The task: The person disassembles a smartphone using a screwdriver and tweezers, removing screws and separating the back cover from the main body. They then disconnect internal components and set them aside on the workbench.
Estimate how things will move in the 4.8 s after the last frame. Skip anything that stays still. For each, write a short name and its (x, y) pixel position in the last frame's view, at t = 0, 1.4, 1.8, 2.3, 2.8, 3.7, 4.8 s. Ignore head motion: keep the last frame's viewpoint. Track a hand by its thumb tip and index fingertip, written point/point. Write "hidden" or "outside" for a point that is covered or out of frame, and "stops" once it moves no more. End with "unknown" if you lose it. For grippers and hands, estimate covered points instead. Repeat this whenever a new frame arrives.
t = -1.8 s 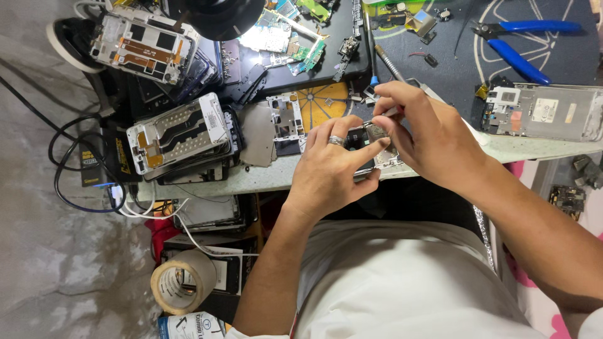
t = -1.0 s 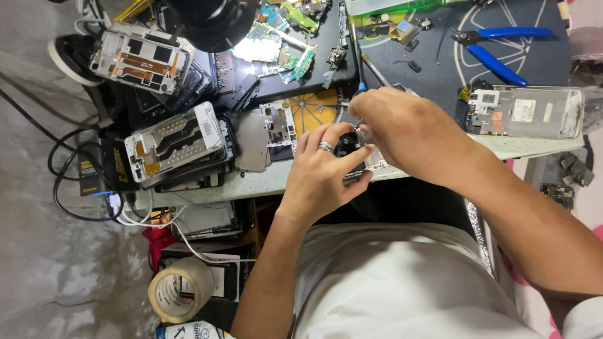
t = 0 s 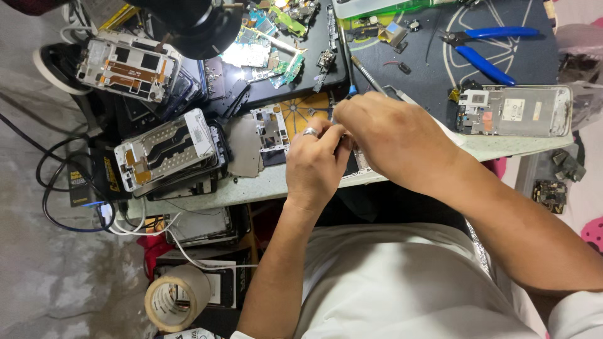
red-capped precision screwdriver: hidden hidden (352, 136) (373, 128) (422, 138) (424, 127) (402, 123)
left hand: (349, 138)/(345, 135) (351, 139)/(343, 135) (355, 154)/(340, 127) (352, 144)/(346, 137) (367, 115)/(364, 114) (379, 165)/(349, 133) (378, 179)/(350, 136)
right hand: (352, 134)/(344, 115) (352, 138)/(343, 114) (353, 138)/(350, 111) (369, 137)/(378, 107) (406, 147)/(431, 123) (408, 135)/(435, 111) (392, 131)/(408, 105)

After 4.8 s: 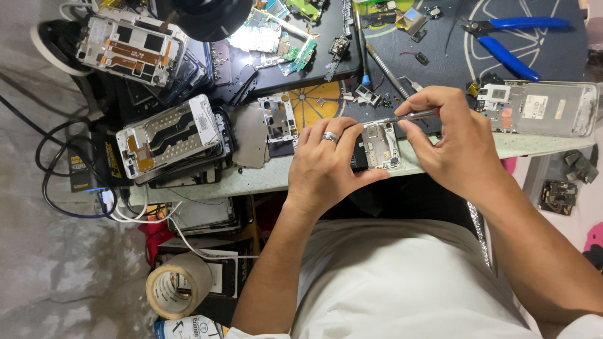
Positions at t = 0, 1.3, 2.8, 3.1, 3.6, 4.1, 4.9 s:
white smartphone body with black battery: (356, 153) (353, 151) (349, 156) (348, 156) (349, 154) (344, 155) (344, 155)
red-capped precision screwdriver: (415, 115) hidden (380, 125) (380, 125) (387, 122) (400, 115) (418, 141)
left hand: (386, 173)/(358, 127) (386, 171)/(356, 126) (376, 137)/(369, 135) (377, 131)/(371, 121) (383, 140)/(373, 129) (376, 132)/(368, 121) (390, 99)/(383, 96)
right hand: (403, 123)/(422, 96) (381, 113)/(383, 93) (381, 127)/(388, 95) (384, 122)/(388, 95) (390, 119)/(390, 91) (392, 124)/(407, 92) (404, 151)/(424, 127)

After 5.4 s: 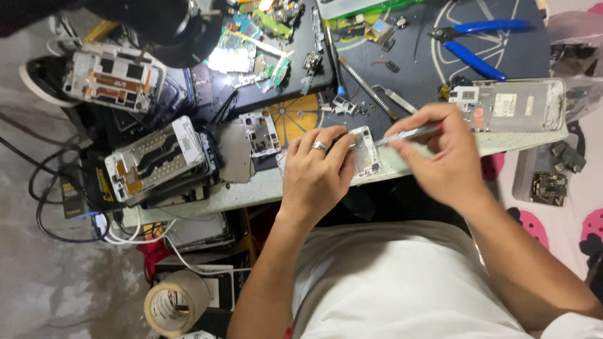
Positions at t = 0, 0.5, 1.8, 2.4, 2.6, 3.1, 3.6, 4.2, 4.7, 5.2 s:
red-capped precision screwdriver: (408, 134) (399, 119) (359, 118) hidden hidden hidden hidden (383, 115) (407, 119) (368, 174)
left hand: (351, 156)/(351, 136) (377, 181)/(347, 136) (372, 177)/(348, 135) (371, 177)/(349, 135) (371, 178)/(349, 135) (370, 178)/(349, 136) (373, 177)/(349, 134) (350, 145)/(353, 127) (355, 136)/(351, 133) (351, 121)/(347, 119)
right hand: (393, 144)/(414, 119) (388, 126)/(407, 103) (365, 124)/(371, 101) (367, 129)/(364, 104) (367, 124)/(366, 103) (365, 125)/(365, 102) (366, 125)/(365, 101) (383, 121)/(385, 100) (392, 125)/(414, 100) (357, 180)/(358, 158)

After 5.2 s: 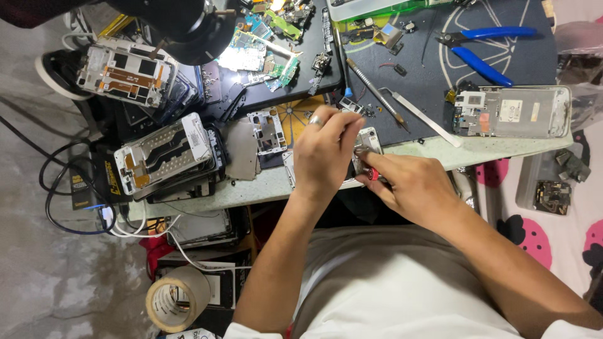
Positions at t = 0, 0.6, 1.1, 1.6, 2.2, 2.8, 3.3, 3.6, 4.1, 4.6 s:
white smartphone body with black battery: (337, 162) (340, 162) (339, 161) (337, 172) (341, 167) (356, 164) (358, 167) (348, 171) (342, 164) (339, 162)
red-capped precision screwdriver: (374, 175) (375, 174) (374, 174) (375, 177) (380, 181) (373, 164) (374, 170) (398, 166) (392, 103) (388, 110)
white-edged metal motherboard cover: (367, 146) (367, 146) (365, 148) (360, 147) (343, 133) (342, 137) (343, 141) (347, 139) stops
left hand: (359, 122)/(355, 120) (358, 118)/(361, 109) (346, 164)/(338, 137) (346, 164)/(332, 137) (327, 159)/(318, 132) (345, 165)/(315, 129) (351, 162)/(321, 128) (343, 160)/(333, 131) (362, 173)/(348, 143) (357, 171)/(346, 143)
right hand: (363, 181)/(364, 159) (360, 184)/(362, 156) (358, 186)/(362, 153) (359, 187)/(354, 154) (363, 191)/(371, 150) (356, 211)/(378, 147) (355, 212)/(378, 151) (385, 179)/(385, 162) (378, 114)/(385, 97) (376, 120)/(379, 76)

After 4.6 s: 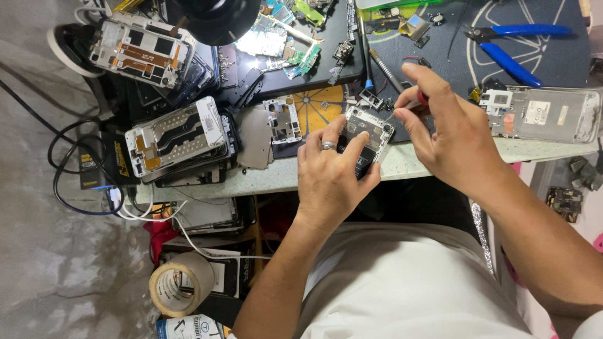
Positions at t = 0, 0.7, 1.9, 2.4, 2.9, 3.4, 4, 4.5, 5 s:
white smartphone body with black battery: (356, 154) (356, 149) (346, 146) (347, 146) (346, 147) (346, 146) (346, 154) (351, 151) (352, 150)
red-capped precision screwdriver: (415, 104) (403, 105) (388, 130) (394, 123) (409, 119) (427, 152) (383, 166) (416, 166) (403, 158)
white-edged metal motherboard cover: (367, 129) (371, 127) (371, 123) (372, 121) (371, 123) (373, 125) (383, 142) (369, 130) (369, 129)
left hand: (373, 165)/(365, 136) (370, 167)/(365, 134) (377, 142)/(372, 138) (377, 143)/(373, 136) (378, 144)/(370, 134) (371, 131)/(367, 131) (388, 104)/(387, 99) (365, 167)/(343, 126) (368, 169)/(336, 121)
right hand: (399, 113)/(410, 66) (389, 117)/(404, 97) (394, 132)/(397, 108) (396, 125)/(398, 103) (402, 131)/(414, 102) (413, 141)/(412, 110) (382, 174)/(378, 142) (399, 156)/(393, 133) (376, 161)/(394, 129)

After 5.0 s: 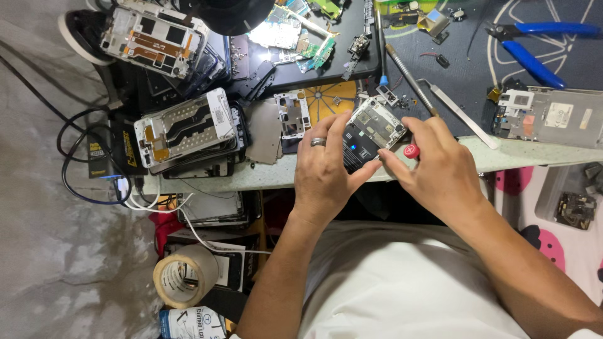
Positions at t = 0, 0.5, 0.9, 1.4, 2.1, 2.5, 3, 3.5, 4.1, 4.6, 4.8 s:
red-capped precision screwdriver: (412, 153) (399, 141) (398, 143) (398, 145) (409, 157) (412, 157) (413, 161) (458, 140) (492, 115) (480, 127) (478, 131)
white-edged metal motherboard cover: (379, 122) (376, 122) (377, 124) (377, 124) (380, 124) (381, 125) (382, 126) (412, 108) (448, 78) (430, 88) (430, 94)
left hand: (376, 163)/(346, 113) (376, 167)/(341, 111) (377, 166)/(342, 111) (374, 166)/(361, 137) (377, 168)/(356, 135) (378, 167)/(356, 133) (377, 167)/(354, 127) (378, 169)/(358, 134) (384, 176)/(366, 151) (299, 153)/(291, 145) (301, 150)/(298, 144)
right hand: (384, 156)/(404, 123) (378, 149)/(397, 119) (381, 150)/(400, 124) (386, 152)/(402, 134) (393, 150)/(403, 140) (388, 154)/(408, 137) (387, 159)/(408, 135) (420, 138)/(441, 116) (452, 109)/(477, 94) (437, 123)/(461, 101) (436, 124)/(462, 105)

